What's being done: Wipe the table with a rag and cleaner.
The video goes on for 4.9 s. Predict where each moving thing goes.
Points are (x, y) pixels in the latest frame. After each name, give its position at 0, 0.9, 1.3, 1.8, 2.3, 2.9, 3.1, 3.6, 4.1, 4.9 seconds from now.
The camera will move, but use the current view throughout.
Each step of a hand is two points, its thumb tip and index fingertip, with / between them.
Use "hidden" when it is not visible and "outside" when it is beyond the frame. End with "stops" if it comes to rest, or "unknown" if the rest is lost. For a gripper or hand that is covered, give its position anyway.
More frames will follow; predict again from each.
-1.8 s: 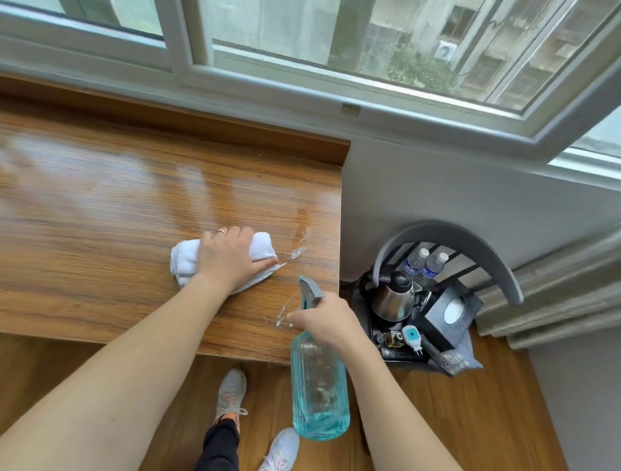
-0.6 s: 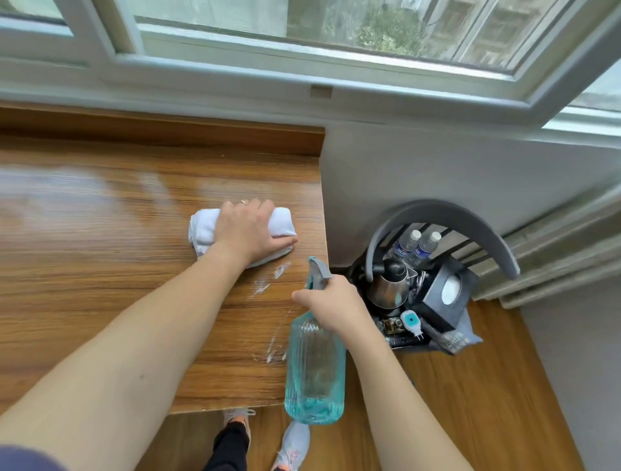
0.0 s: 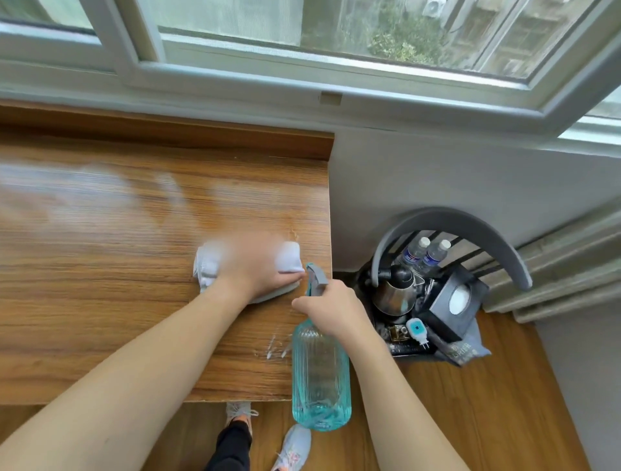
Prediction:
white cleaning rag: (247, 269) (238, 316) (241, 301) (240, 278) (201, 340) (234, 371) (251, 349) (267, 307) (263, 353) (285, 295)
teal spray bottle: (320, 369) (325, 405) (319, 405) (309, 468) outside outside outside outside (346, 460) (380, 422)
left hand: (302, 270)/(270, 249) (297, 321)/(262, 297) (298, 301)/(265, 279) (297, 280)/(263, 256) (264, 342)/(230, 314) (297, 381)/(261, 352) (314, 360)/(280, 328) (326, 317)/(295, 286) (325, 362)/(290, 333) (343, 294)/(305, 271)
right hand: (296, 299)/(308, 303) (298, 332)/(307, 333) (295, 332)/(304, 335) (289, 375)/(298, 380) (285, 419)/(292, 415) (296, 416)/(305, 412) (307, 409)/(315, 405) (321, 408)/(326, 409) (332, 380)/(340, 383) (360, 351)/(368, 351)

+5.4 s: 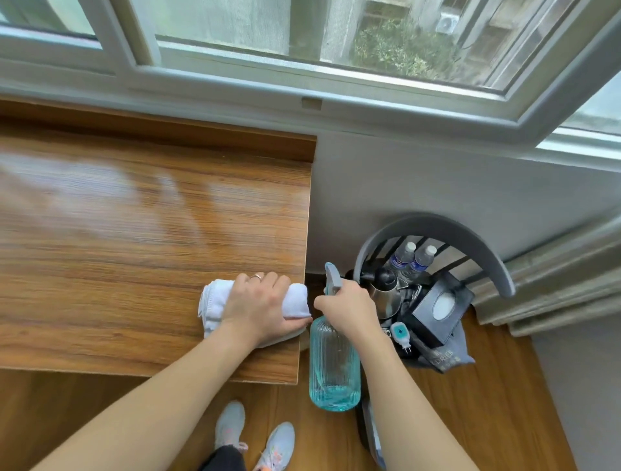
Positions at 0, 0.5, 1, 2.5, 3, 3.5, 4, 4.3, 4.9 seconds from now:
white cleaning rag: (253, 308) (269, 233) (257, 243) (262, 204) (272, 174) (272, 185) (284, 186) stops
teal spray bottle: (335, 357) (337, 334) (329, 291) (329, 226) (321, 219) (308, 211) (211, 145) (185, 138) (191, 117)
left hand: (309, 313)/(278, 291) (318, 238)/(290, 217) (304, 248)/(276, 231) (306, 206)/(281, 193) (314, 177)/(290, 167) (309, 192)/(294, 170) (205, 189)/(216, 153) (207, 184)/(203, 145) (215, 157)/(202, 128)
right hand: (321, 301)/(327, 298) (325, 283)/(331, 282) (308, 250)/(324, 250) (307, 191)/(323, 201) (305, 189)/(321, 199) (294, 172)/(303, 184) (190, 107)/(210, 116) (161, 106)/(179, 107) (183, 124)/(197, 102)

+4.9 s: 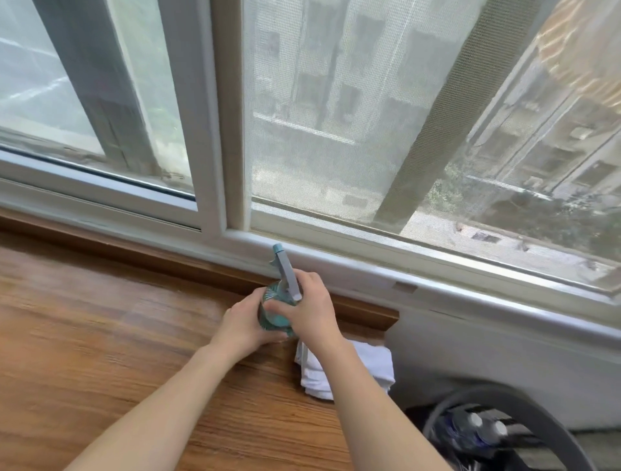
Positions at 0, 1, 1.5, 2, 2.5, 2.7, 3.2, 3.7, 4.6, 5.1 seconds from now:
white cleaning rag: (349, 368) (351, 369) (351, 372) (359, 361) (351, 385) (344, 389) (343, 381) (342, 368) stops
left hand: (289, 335)/(277, 292) (327, 418)/(332, 363) (348, 381)/(343, 343) (345, 358)/(339, 351) (344, 388)/(350, 344) (328, 345)/(341, 330) (336, 346)/(332, 321) (327, 343)/(330, 324) (346, 399)/(333, 324) (344, 383)/(333, 315)
right hand: (265, 303)/(281, 273) (394, 380)/(376, 347) (387, 372)/(384, 354) (378, 378)/(375, 346) (384, 358)/(381, 359) (376, 352)/(369, 354) (374, 361)/(391, 337) (371, 354)/(367, 339) (352, 380)/(371, 342) (355, 368)/(371, 332)

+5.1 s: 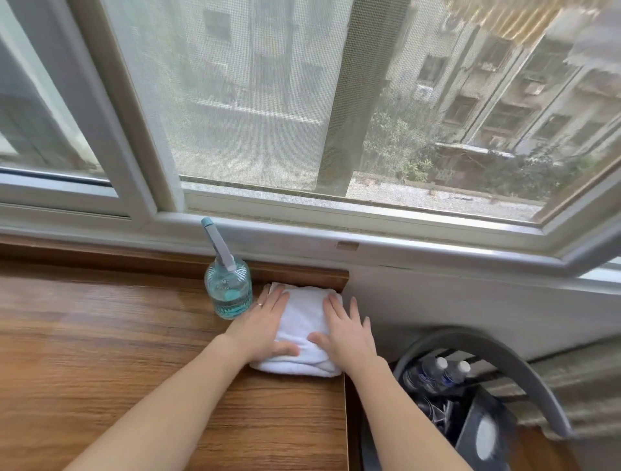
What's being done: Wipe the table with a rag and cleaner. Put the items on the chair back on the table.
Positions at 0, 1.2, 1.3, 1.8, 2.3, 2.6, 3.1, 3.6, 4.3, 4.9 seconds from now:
black tissue box: (482, 434) (482, 434) (482, 434) (482, 434) (482, 434) (482, 434) (483, 440) (482, 441) (494, 453) (498, 429)
left hand: (301, 345)/(286, 284) outside/(416, 407) outside/(435, 442) outside outside outside (494, 469)/(443, 451) (479, 464)/(442, 436) (484, 469)/(442, 421) (483, 442)/(443, 380)
right hand: (311, 331)/(325, 295) outside/(499, 430) outside/(523, 459) outside outside outside/(551, 447) (505, 428)/(513, 409) (502, 422)/(509, 418) (521, 441)/(529, 437) (544, 428)/(560, 405)

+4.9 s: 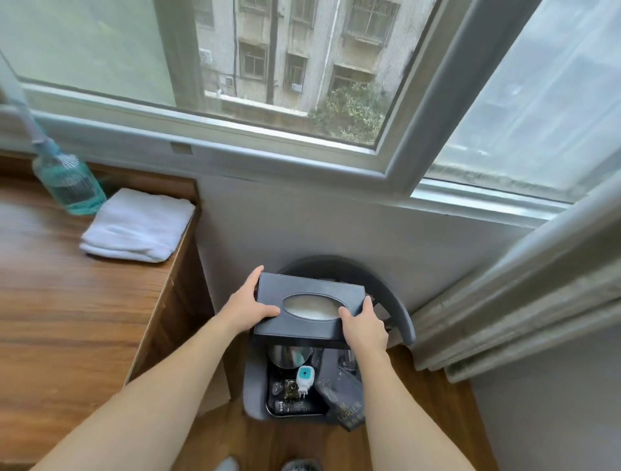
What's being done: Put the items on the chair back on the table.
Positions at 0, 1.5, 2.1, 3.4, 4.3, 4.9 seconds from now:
black tissue box: (310, 309) outside outside outside outside hidden
left hand: (280, 309)/(262, 266) outside outside outside outside (152, 385)/(191, 313)
right hand: (344, 305)/(369, 293) outside outside outside outside/(65, 255) (187, 372)/(251, 354)

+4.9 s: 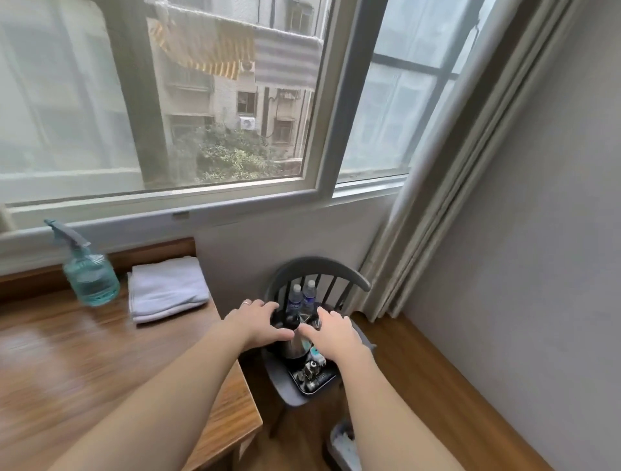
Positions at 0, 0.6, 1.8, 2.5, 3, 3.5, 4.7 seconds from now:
black tray loaded with kettle and amenities: (312, 357) (312, 357) (312, 357) (319, 351) (320, 348) (326, 347) (352, 319)
left hand: (293, 333)/(276, 302) (335, 313)/(317, 293) (336, 329)/(308, 334) (312, 353)/(287, 361) (315, 349)/(287, 354) (322, 350)/(288, 349) (350, 321)/(307, 322)
right hand: (301, 323)/(320, 305) (346, 302)/(357, 292) (352, 315)/(351, 306) (343, 336)/(340, 325) (343, 337)/(342, 320) (350, 337)/(348, 321) (379, 306)/(375, 285)

